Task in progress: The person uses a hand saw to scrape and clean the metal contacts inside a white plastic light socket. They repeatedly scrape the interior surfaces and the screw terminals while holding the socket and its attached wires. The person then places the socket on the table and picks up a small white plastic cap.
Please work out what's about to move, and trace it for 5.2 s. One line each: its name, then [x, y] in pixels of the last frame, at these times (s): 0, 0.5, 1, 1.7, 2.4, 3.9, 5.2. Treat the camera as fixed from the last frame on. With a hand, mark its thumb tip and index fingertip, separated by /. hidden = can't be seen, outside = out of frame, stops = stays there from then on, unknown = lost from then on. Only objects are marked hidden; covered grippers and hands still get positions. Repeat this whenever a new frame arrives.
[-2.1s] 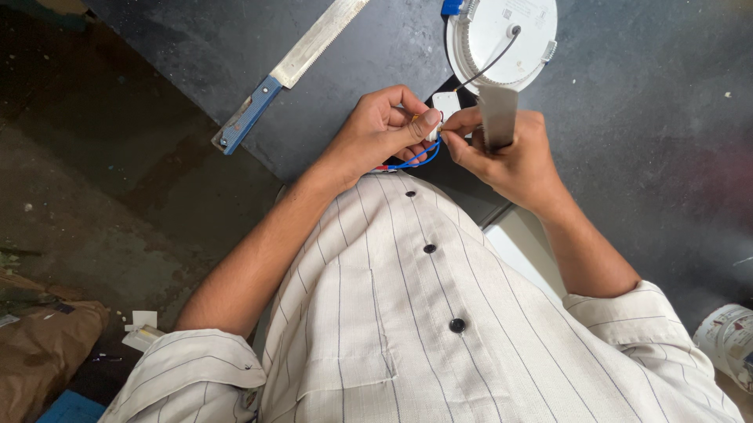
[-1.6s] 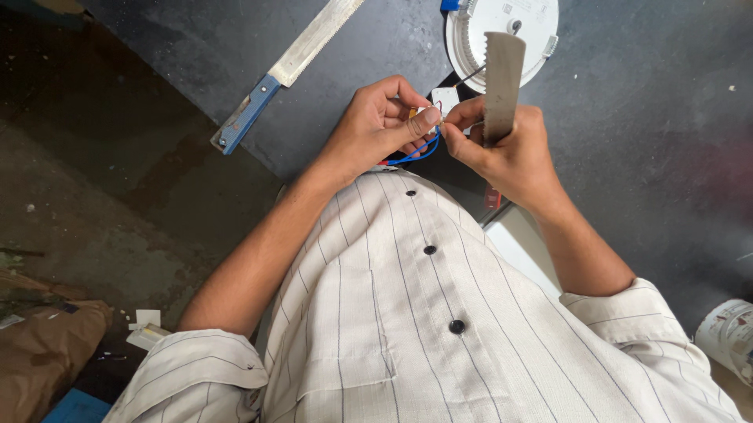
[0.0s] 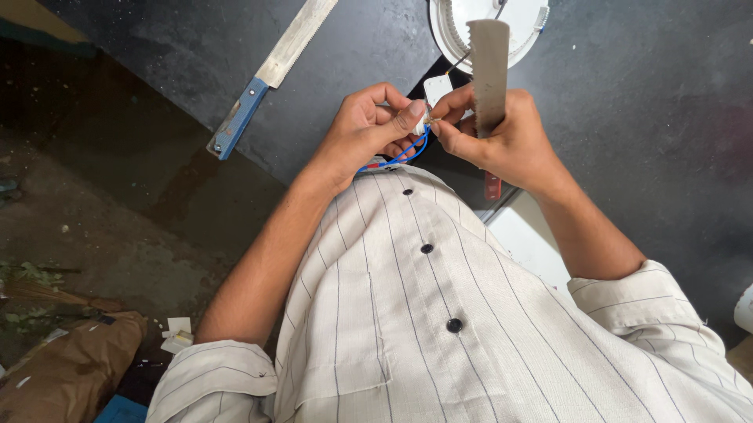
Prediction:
red-handled hand saw: [489, 103] [486, 98] [484, 99] [483, 77] [479, 84] [584, 20] [584, 20]
white light socket with blue wires: [420, 122] [419, 119] [417, 119] [422, 70] [428, 80] [422, 80] [436, 91]
small white driver box: [438, 89] [447, 82] [447, 73] [447, 59] [451, 62] [458, 64] [464, 57]
left hand: [417, 107]/[411, 119] [419, 105]/[413, 112] [416, 101]/[414, 112] [411, 58]/[409, 69] [417, 67]/[417, 82] [427, 89]/[416, 72] [438, 91]/[443, 84]
right hand: [438, 129]/[438, 119] [439, 125]/[438, 113] [438, 123]/[434, 115] [435, 102]/[439, 103] [443, 103]/[442, 112] [607, 19]/outside [466, 86]/[464, 81]

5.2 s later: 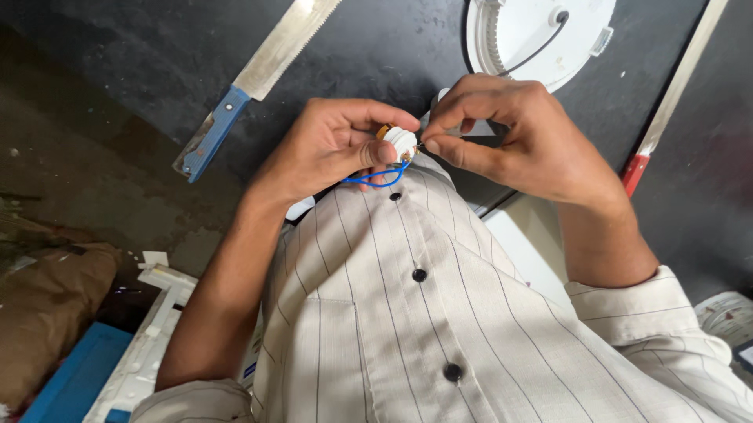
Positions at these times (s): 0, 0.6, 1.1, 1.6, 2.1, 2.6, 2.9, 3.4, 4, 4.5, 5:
white light socket with blue wires: [399, 142] [409, 125] [408, 110] [408, 113] [404, 108] [403, 102] [404, 100] [399, 100] [400, 102] [403, 102] [406, 108]
small white driver box: [445, 100] [460, 82] [445, 91] [437, 104] [454, 109] [455, 90] [454, 86] [445, 92] [444, 95] [459, 106] [466, 101]
left hand: [396, 153]/[413, 123] [409, 140]/[416, 95] [416, 127]/[415, 84] [416, 128]/[414, 85] [412, 123]/[412, 80] [407, 119]/[399, 73] [406, 115]/[395, 74] [403, 113]/[392, 78] [404, 114]/[394, 79] [408, 115]/[398, 80] [410, 112]/[406, 99]
right hand: [437, 148]/[436, 139] [466, 117]/[461, 100] [448, 112]/[460, 81] [442, 87]/[448, 63] [438, 123]/[446, 89] [433, 114]/[451, 98] [436, 126]/[434, 95] [449, 113]/[439, 95] [456, 121]/[436, 103] [447, 129]/[432, 99] [448, 136]/[432, 99]

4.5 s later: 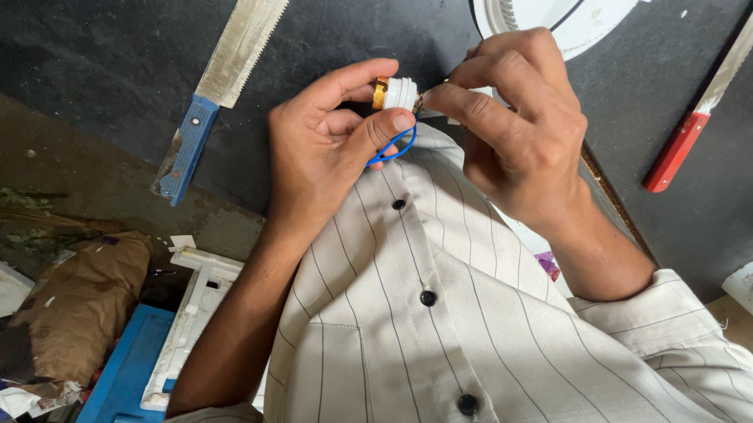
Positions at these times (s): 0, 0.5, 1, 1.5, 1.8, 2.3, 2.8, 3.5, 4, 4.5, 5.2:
red-handled hand saw: [715, 90] [715, 90] [715, 90] [715, 90] [715, 90] [715, 90] [715, 90] [715, 90] [715, 90] outside [685, 121]
white light socket with blue wires: [399, 94] [404, 101] [406, 113] [410, 125] [407, 128] [403, 140] [409, 139] [411, 147] [407, 150] [412, 145] [419, 147]
small white driver box: [473, 94] [481, 88] [468, 110] [495, 93] [504, 108] [510, 139] [499, 160] [503, 154] [485, 124] [481, 124] [482, 118]
left hand: [407, 113]/[391, 62] [407, 111]/[405, 84] [406, 110]/[408, 95] [403, 108]/[407, 102] [402, 108]/[407, 110] [397, 120]/[391, 123] [403, 123]/[399, 124] [408, 132]/[416, 123] [412, 140]/[413, 124] [413, 133]/[418, 116] [420, 138]/[431, 114]
right hand: [459, 121]/[433, 94] [460, 133]/[434, 95] [471, 108]/[442, 109] [436, 126]/[433, 118] [430, 129]/[440, 96] [457, 136]/[458, 84] [455, 151]/[442, 148] [436, 150]/[436, 123] outside outside [696, 213]/[646, 188]

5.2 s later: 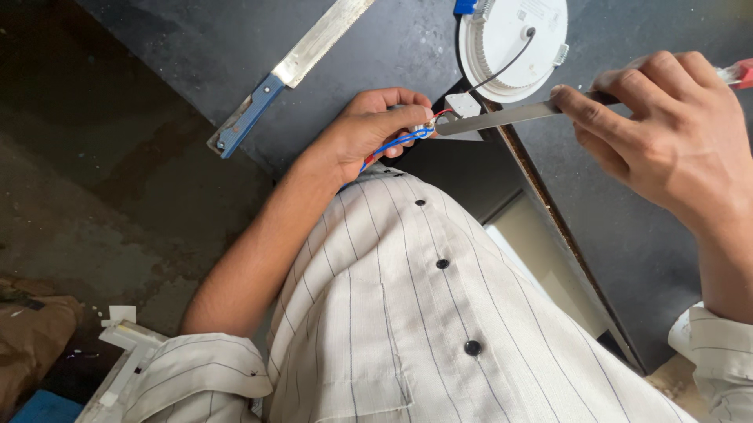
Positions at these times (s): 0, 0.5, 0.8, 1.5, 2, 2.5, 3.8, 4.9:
red-handled hand saw: [565, 106] [564, 116] [533, 172] [526, 173] [478, 181] [474, 127] [446, 154] [464, 131]
white light socket with blue wires: [421, 128] [423, 129] [423, 128] [427, 135] [425, 126] [427, 132] [424, 138] [430, 142]
left hand: [426, 113]/[429, 111] [430, 115]/[430, 114] [428, 115]/[429, 114] [432, 122]/[433, 119] [428, 113]/[428, 108] [432, 116]/[430, 111] [431, 121]/[430, 121] [430, 134]/[426, 126]
right hand: [580, 121]/[555, 93] [572, 132]/[556, 104] [538, 180]/[531, 160] [554, 185]/[533, 158] [486, 202]/[488, 181] [455, 146]/[461, 130] [434, 157]/[443, 129] [454, 143]/[457, 126]

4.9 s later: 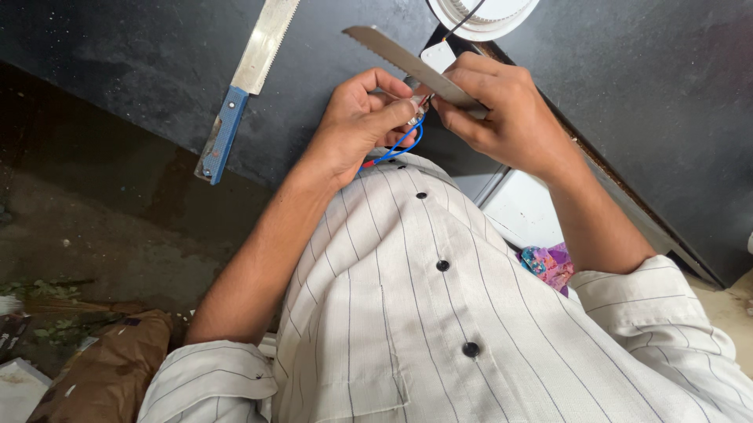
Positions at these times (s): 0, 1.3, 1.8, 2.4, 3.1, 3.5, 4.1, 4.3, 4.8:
red-handled hand saw: [447, 89] [456, 96] [478, 84] [469, 84] [460, 108] [488, 115] [459, 147] [452, 144] [520, 78]
white light socket with blue wires: [414, 113] [407, 91] [425, 100] [427, 108] [430, 128] [423, 122] [420, 126] [421, 124] [415, 122]
small white driver box: [438, 58] [459, 55] [471, 59] [450, 58] [452, 62] [452, 64] [441, 65] stops
left hand: [411, 105]/[406, 96] [418, 100]/[422, 70] [426, 108]/[439, 82] [436, 144]/[443, 82] [435, 152]/[454, 115] [426, 142]/[444, 105] [417, 107]/[440, 107] [420, 112]/[438, 107] [409, 98]/[431, 110]
right hand: [438, 109]/[435, 90] [428, 107]/[434, 114] [448, 118]/[455, 93] [454, 106]/[445, 98] [466, 122]/[436, 111] [450, 132]/[441, 110] [448, 153]/[429, 114] [426, 153]/[438, 123] [461, 96]/[462, 95]

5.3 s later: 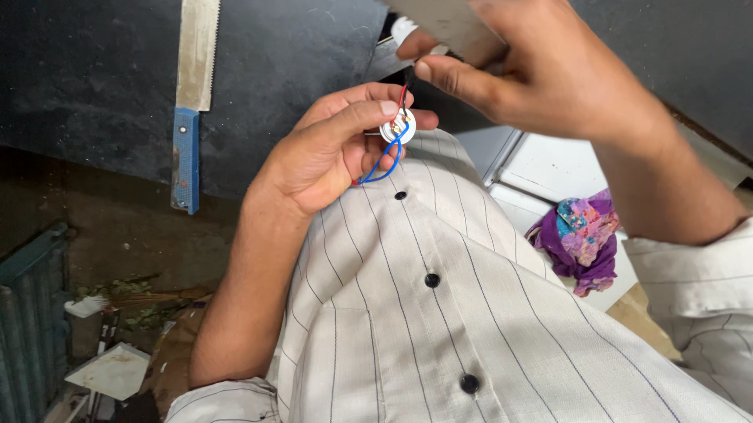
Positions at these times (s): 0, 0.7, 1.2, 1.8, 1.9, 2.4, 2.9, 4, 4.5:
red-handled hand saw: [465, 33] [466, 61] [470, 158] [432, 145] [426, 122] [452, 185] [450, 192] [449, 175] [445, 144]
white light socket with blue wires: [398, 126] [420, 135] [410, 140] [411, 144] [404, 145] [405, 143] [404, 145] [408, 136] [406, 133]
small white driver box: [412, 33] [449, 21] [415, 46] [403, 49] [400, 52] [396, 59] [402, 56] [397, 59] [393, 57]
left hand: [388, 105]/[406, 101] [418, 120]/[437, 110] [407, 118]/[422, 115] [403, 121]/[418, 110] [401, 119]/[412, 109] [403, 122]/[418, 117] [405, 122]/[417, 121] [403, 113]/[416, 102] [405, 115]/[409, 96]
right hand: [430, 67]/[421, 42] [455, 86]/[417, 84] [443, 164]/[423, 129] [416, 167]/[419, 135] [416, 162]/[424, 146] [427, 160]/[406, 137] [433, 162]/[418, 153] [437, 158]/[412, 138] [415, 148]/[408, 128]

